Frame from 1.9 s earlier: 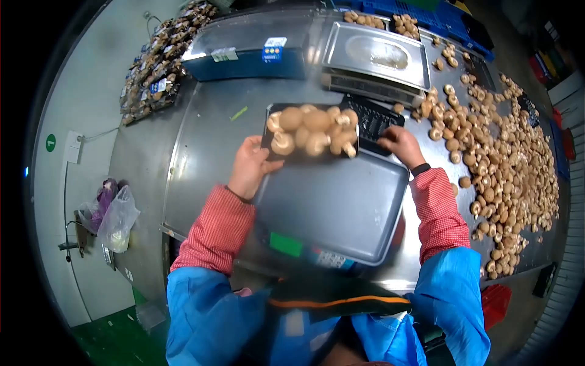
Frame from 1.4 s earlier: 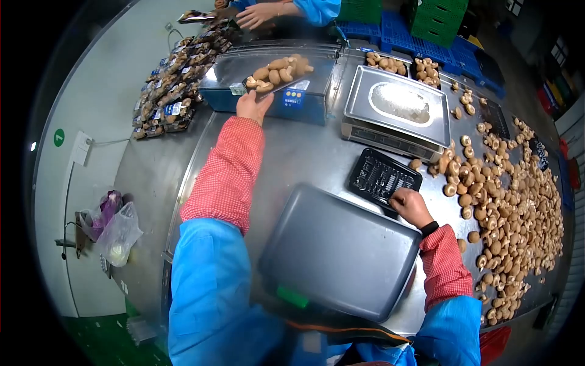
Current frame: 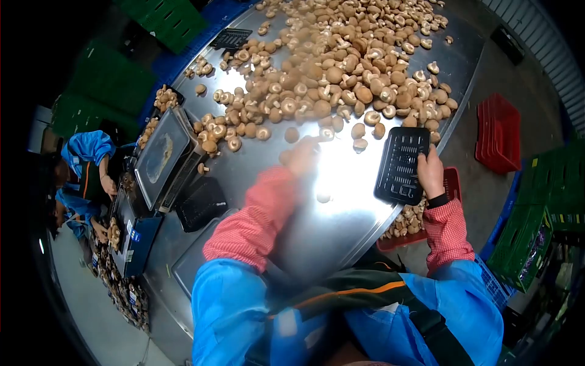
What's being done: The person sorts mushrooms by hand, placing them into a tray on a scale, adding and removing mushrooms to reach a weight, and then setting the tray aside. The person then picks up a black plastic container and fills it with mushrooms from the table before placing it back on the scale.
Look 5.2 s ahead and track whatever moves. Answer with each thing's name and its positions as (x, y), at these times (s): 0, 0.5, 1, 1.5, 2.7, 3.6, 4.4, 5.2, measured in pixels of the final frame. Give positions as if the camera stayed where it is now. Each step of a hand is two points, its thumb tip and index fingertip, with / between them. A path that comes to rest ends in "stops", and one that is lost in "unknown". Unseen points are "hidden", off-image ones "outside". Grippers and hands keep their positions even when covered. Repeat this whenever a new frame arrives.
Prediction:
black plastic tray: (403, 166) (426, 159) (391, 149) (356, 129) (251, 232) (214, 270) (210, 266) (154, 252)
left hand: (322, 150)/(320, 139) (370, 171)/(370, 162) (309, 129)/(280, 112) (347, 145)/(326, 103) (223, 219)/(227, 210) (191, 301)/(192, 293) (219, 293)/(216, 292) (166, 279)/(161, 274)
right hand: (423, 154)/(427, 143) (443, 154)/(443, 146) (405, 138)/(411, 129) (366, 111)/(368, 105) (272, 219)/(273, 233) (260, 260)/(259, 260) (208, 272)/(207, 265) (206, 218)/(205, 213)

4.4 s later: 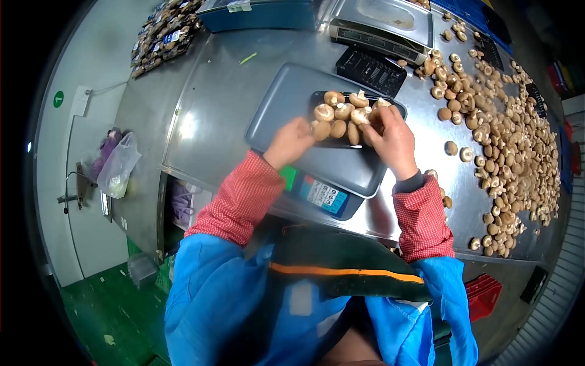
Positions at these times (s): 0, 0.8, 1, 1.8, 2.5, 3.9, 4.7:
black plastic tray: (353, 119) (310, 36) (288, 3) hidden hidden hidden hidden
black plastic tray: (370, 70) (371, 73) (371, 70) (399, 109) (438, 238) (475, 172) (471, 198)
left hand: (309, 138)/(306, 134) (271, 62)/(272, 53) (262, 28)/(261, 24) (389, 71)/(393, 63) (455, 169)/(462, 160) (474, 170)/(486, 140) (473, 179)/(468, 165)
right hand: (366, 124)/(375, 120) (372, 88)/(376, 85) (373, 87)/(375, 86) (403, 139)/(410, 142) (456, 247)/(460, 239) (495, 173)/(491, 171) (491, 213)/(484, 200)

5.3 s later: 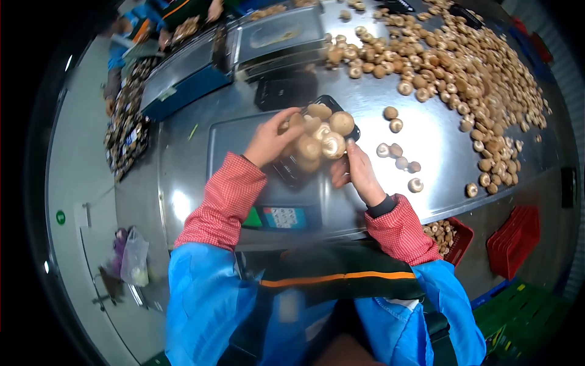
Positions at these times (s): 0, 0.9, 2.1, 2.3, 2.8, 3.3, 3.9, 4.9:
black plastic tray: (314, 141) (273, 160) stops
large mushroom with white stem: (334, 145) (271, 171) (284, 180) (273, 159) (269, 163) (269, 163) (269, 163) hidden
left hand: (301, 129)/(298, 112) (219, 171)/(218, 165) (256, 182)/(234, 159) (254, 179)/(223, 155) (268, 180)/(244, 145) (213, 170)/(208, 159) (229, 177)/(223, 165) (244, 186)/(239, 179)
right hand: (352, 139)/(340, 153) (364, 161)/(369, 151) (282, 188)/(277, 165) (277, 162)/(262, 144) (306, 118)/(303, 105) (319, 109)/(327, 100) (318, 117)/(319, 116) (252, 157)/(247, 145)

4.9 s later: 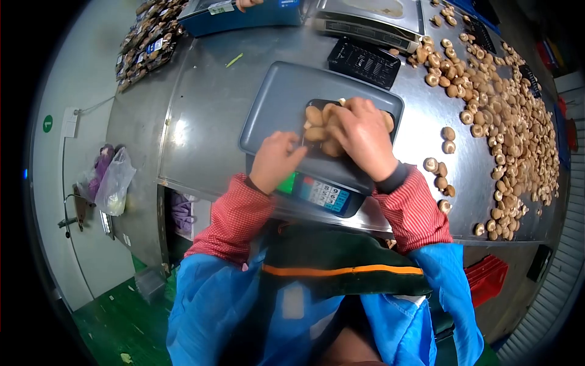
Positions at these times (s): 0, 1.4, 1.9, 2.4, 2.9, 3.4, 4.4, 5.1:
black plastic tray: (347, 129) outside outside stops
black plastic tray: (364, 63) (363, 58) (394, 57) (464, 189) (479, 159) (473, 142) (457, 173) (358, 123)
left hand: (298, 148)/(293, 137) outside/(237, 2) (370, 33)/(367, 35) (471, 154)/(470, 138) (447, 93)/(449, 61) (474, 139)/(485, 112) (472, 154)/(466, 142) (368, 105)/(368, 97)
right hand: (338, 124)/(339, 108) (372, 79)/(373, 79) (408, 101)/(412, 100) (475, 187)/(477, 179) (491, 164)/(496, 163) (489, 141)/(487, 139) (483, 182)/(474, 168) (385, 163)/(392, 151)

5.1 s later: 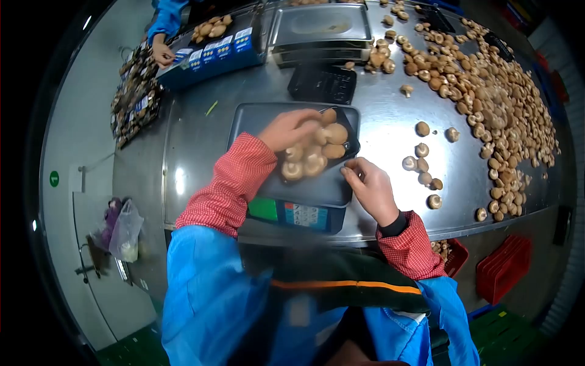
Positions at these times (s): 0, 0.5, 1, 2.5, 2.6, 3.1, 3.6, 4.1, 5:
mushroom with white stem: (314, 165) (326, 173) hidden hidden hidden hidden hidden hidden hidden
round brown mushroom: (328, 116) (328, 118) (328, 118) (328, 118) (328, 118) (327, 115) (461, 216) hidden hidden
small brown mushroom: (425, 178) (425, 178) (425, 178) (425, 178) (425, 178) (425, 178) (425, 178) (426, 178) (332, 115)
left hand: (317, 124)/(320, 116) (294, 126)/(289, 105) (308, 151)/(306, 125) (295, 150)/(295, 127) (294, 151)/(295, 128) (298, 150)/(294, 124) (305, 143)/(300, 111) (283, 134)/(278, 110) (253, 159)/(243, 140)
right hand: (345, 173)/(350, 160) (334, 175)/(341, 169) (469, 247)/(465, 246) (317, 163)/(310, 152) (319, 169)/(309, 158) (331, 113)/(330, 106) (469, 216)/(463, 213) (426, 180)/(448, 168) (338, 117)/(338, 106)

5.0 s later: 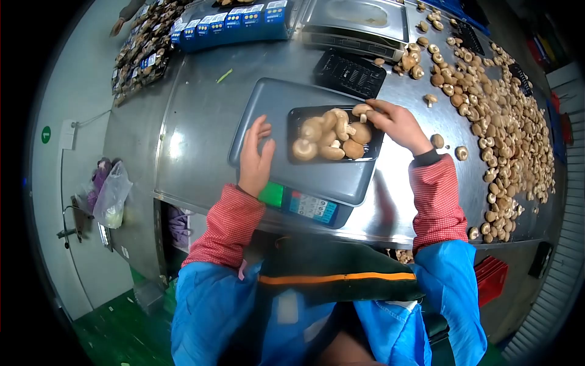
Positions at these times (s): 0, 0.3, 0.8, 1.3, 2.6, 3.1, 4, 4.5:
black plastic tray: (332, 135) (332, 135) (332, 135) (332, 135) (332, 135) (305, 130) (247, 67) (259, 51)
black plastic tray: (350, 74) (350, 74) (350, 74) (350, 74) (350, 74) (350, 74) (349, 76) (364, 79)
small brown mushroom: (362, 111) (346, 123) (348, 126) (348, 126) (348, 126) (334, 117) (260, 50) (275, 36)
left hand: (271, 141)/(263, 118) (285, 141)/(280, 118) (250, 136)/(248, 119) (244, 145)/(246, 134) (275, 163)/(269, 157) (259, 140)/(262, 128) (226, 87)/(224, 84) (293, 51)/(311, 57)
right hand: (370, 115)/(369, 103) (348, 120)/(350, 117) (268, 128)/(281, 112) (351, 100)/(348, 96) (290, 116)/(294, 114) (408, 157)/(412, 153) (356, 91)/(358, 90) (378, 109)/(383, 107)

